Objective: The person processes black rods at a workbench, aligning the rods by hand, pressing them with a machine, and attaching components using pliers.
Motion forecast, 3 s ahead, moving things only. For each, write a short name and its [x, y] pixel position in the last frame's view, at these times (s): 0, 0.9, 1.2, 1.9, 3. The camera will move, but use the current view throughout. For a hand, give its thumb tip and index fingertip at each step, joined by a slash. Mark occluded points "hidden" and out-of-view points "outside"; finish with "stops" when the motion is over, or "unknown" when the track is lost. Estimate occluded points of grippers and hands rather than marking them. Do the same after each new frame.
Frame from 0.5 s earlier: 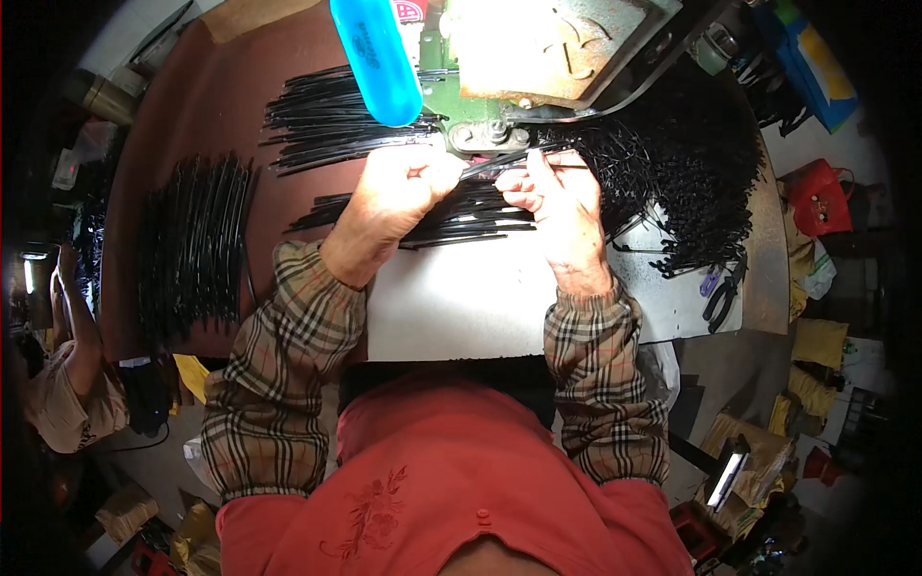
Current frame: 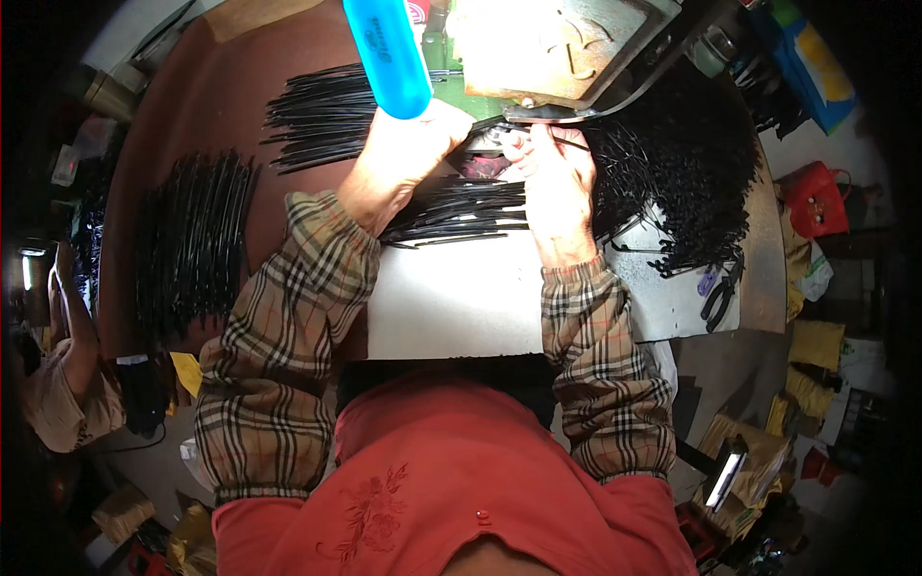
thin black rod: [487, 124] [491, 124] [490, 122] [474, 238] [216, 220]
small bunch of black rods: [545, 137] [548, 137] [550, 135] [540, 231] [514, 277]
left hand: [469, 130]/[472, 129] [466, 109]/[469, 123] [466, 121]/[466, 128] [438, 243]/[449, 234] [239, 264]/[239, 232]
right hand: [542, 128]/[537, 130] [546, 131]/[537, 126] [552, 120]/[545, 123] [538, 230]/[543, 222] [544, 279]/[529, 267]

